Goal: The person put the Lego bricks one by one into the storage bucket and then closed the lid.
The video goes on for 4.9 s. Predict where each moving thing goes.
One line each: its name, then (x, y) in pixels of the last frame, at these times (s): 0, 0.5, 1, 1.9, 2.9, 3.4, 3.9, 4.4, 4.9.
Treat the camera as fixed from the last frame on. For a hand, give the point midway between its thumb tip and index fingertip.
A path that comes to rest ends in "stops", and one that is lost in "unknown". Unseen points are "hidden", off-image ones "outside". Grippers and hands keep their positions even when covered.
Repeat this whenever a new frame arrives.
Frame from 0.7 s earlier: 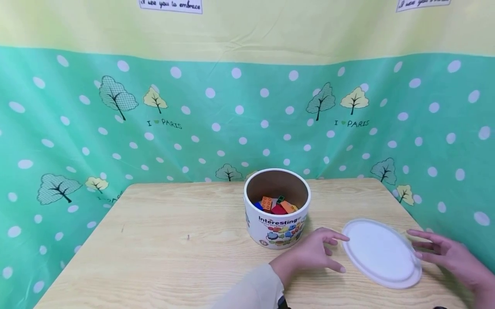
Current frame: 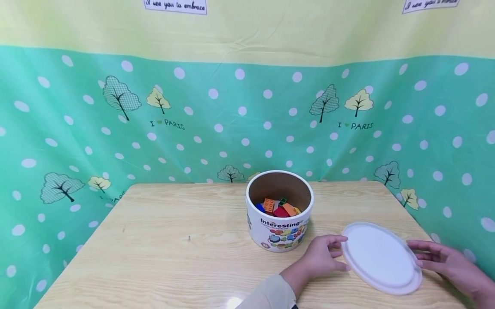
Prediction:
round white bucket lid: (381, 257) (382, 256) (384, 250) (374, 235) (310, 212) (288, 201) (285, 183) (284, 172) (280, 177)
left hand: (348, 255) (348, 252) (349, 250) (335, 236) (268, 210) (244, 198) (237, 185) (238, 173) (243, 182)
right hand: (412, 257) (408, 253) (411, 244) (409, 224) (352, 214) (330, 203) (326, 186) (326, 177) (316, 176)

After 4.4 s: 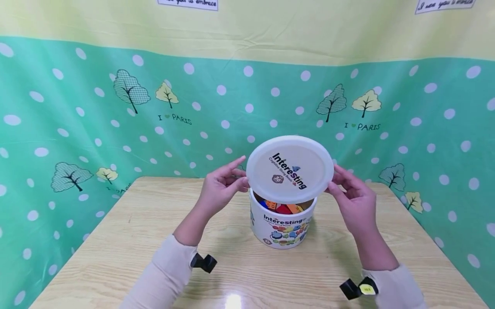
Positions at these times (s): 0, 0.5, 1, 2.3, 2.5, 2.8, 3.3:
round white bucket lid: (290, 169) (286, 174) (287, 178) (284, 191) stops
left hand: (244, 169) (248, 178) (254, 179) (255, 193) stops
right hand: (331, 176) (321, 174) (319, 176) (313, 194) (312, 192) (309, 194) (307, 195)

